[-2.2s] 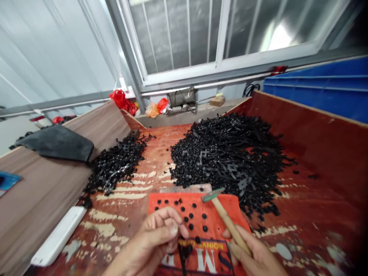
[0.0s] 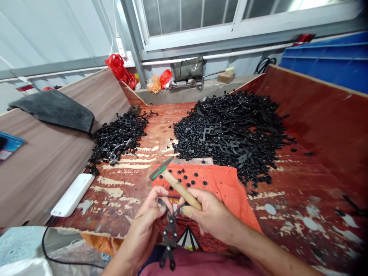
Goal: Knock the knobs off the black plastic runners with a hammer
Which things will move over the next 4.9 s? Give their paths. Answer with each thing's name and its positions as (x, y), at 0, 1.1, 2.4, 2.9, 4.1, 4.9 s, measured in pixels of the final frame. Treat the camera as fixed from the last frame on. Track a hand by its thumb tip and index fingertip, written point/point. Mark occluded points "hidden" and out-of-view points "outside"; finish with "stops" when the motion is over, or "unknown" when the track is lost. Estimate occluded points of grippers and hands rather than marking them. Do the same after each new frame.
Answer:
green-headed hammer with wooden handle: (181, 189) (219, 186) (201, 183) (204, 193) (184, 205) (160, 187)
black plastic runner with knobs: (170, 228) (189, 202) (176, 202) (175, 207) (163, 222) (121, 234)
left hand: (164, 205)/(164, 195) (159, 193)/(161, 191) (165, 204)/(164, 187) (165, 209)/(166, 216) (162, 216)/(167, 208) (125, 224)/(127, 233)
right hand: (179, 207)/(179, 205) (208, 192)/(209, 193) (188, 197)/(192, 197) (189, 204)/(193, 204) (182, 230)/(182, 227) (166, 189)/(165, 191)

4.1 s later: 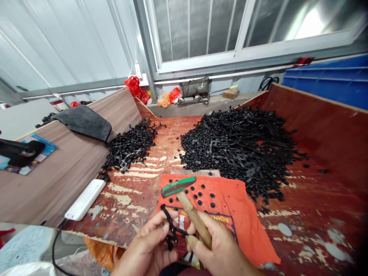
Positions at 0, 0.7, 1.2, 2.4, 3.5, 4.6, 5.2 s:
green-headed hammer with wooden handle: (193, 214) (168, 196) (179, 188) (190, 202) (186, 202) (189, 204) (210, 213)
black plastic runner with knobs: (172, 229) (131, 239) (138, 233) (161, 198) (159, 201) (170, 216) (157, 218)
left hand: (172, 221)/(176, 215) (135, 228)/(136, 239) (141, 230)/(142, 246) (166, 197)/(163, 203) (169, 197)/(162, 202) (170, 207)/(175, 211) (162, 211)/(161, 225)
right hand: (191, 240)/(190, 237) (174, 198)/(173, 200) (180, 192)/(173, 189) (206, 215)/(188, 196) (198, 213)/(182, 195) (183, 226)/(187, 225) (208, 228)/(204, 226)

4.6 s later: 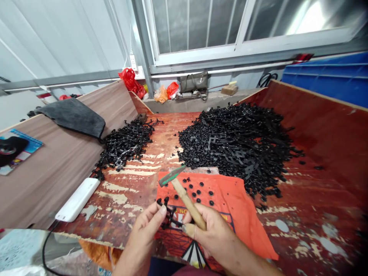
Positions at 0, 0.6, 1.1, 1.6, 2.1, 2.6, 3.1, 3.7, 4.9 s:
green-headed hammer with wooden handle: (189, 204) (211, 213) (222, 222) (203, 217) (198, 212) (195, 216) (193, 197) (198, 202) (219, 208)
black plastic runner with knobs: (169, 217) (156, 218) (167, 216) (166, 218) (166, 219) (165, 218) (182, 216) (183, 221) (172, 211)
left hand: (169, 208)/(174, 212) (161, 211)/(159, 225) (172, 205)/(167, 221) (172, 206)/(166, 221) (170, 206)/(170, 220) (168, 205)/(169, 219) (186, 220)/(182, 232) (180, 215)/(180, 201) (174, 195)/(165, 206)
right hand: (183, 227)/(187, 225) (209, 228)/(205, 226) (224, 239)/(218, 236) (213, 230)/(196, 205) (211, 224)/(194, 201) (209, 228)/(192, 205) (193, 213)/(191, 214) (192, 220)/(193, 219) (225, 216)/(211, 200)

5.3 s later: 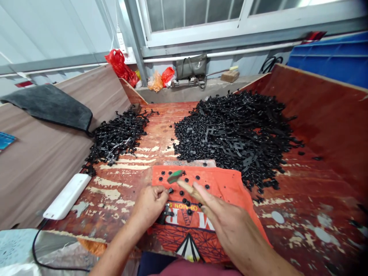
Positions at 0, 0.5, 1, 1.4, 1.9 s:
green-headed hammer with wooden handle: (195, 195) (194, 194) (208, 195) (209, 197) (182, 181)
black plastic runner with knobs: (165, 208) (165, 207) (146, 178) (153, 177) (154, 178)
left hand: (165, 192)/(159, 203) (168, 191)/(161, 204) (154, 178)/(150, 177) (159, 175)/(155, 175) (160, 176)/(156, 176)
right hand: (206, 207)/(191, 185) (206, 204)/(192, 181) (219, 204)/(203, 184) (220, 204)/(203, 184) (193, 190)/(177, 171)

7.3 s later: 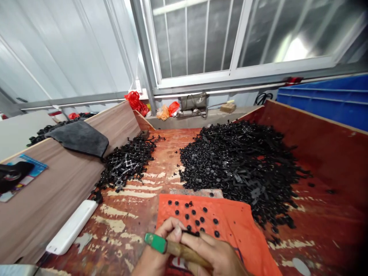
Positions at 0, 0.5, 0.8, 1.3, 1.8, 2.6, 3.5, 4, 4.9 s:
green-headed hammer with wooden handle: hidden (198, 233) (225, 234) (232, 242) (205, 216) (219, 219) (213, 226) (187, 210) (200, 199)
black plastic runner with knobs: (187, 232) (177, 231) (161, 211) (166, 210) (165, 212) (163, 218) (164, 210) (163, 213) (181, 215)
left hand: (180, 230)/(182, 237) (181, 227)/(181, 231) (170, 208)/(165, 217) (175, 207)/(169, 216) (175, 209)/(169, 218) (163, 204)/(164, 203) (168, 204)/(165, 215) (167, 203)/(165, 215) (180, 210)/(178, 203)

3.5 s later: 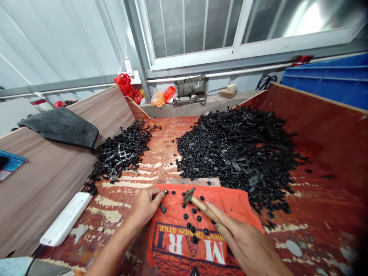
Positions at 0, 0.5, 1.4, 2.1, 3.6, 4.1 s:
green-headed hammer with wooden handle: (210, 214) (183, 199) (197, 188) (202, 195) (228, 217) (223, 214)
black plastic runner with knobs: (160, 199) (159, 202) (177, 204) (180, 197) (164, 203) hidden
left hand: (164, 193)/(161, 204) (163, 192)/(161, 204) (177, 199)/(174, 192) (180, 201)/(177, 197) (171, 188)/(165, 199) unknown
right hand: (218, 220)/(203, 198) (193, 206)/(178, 185) (195, 199)/(189, 191) (189, 206)/(195, 210) (232, 228)/(229, 237) (228, 218)/(214, 201)

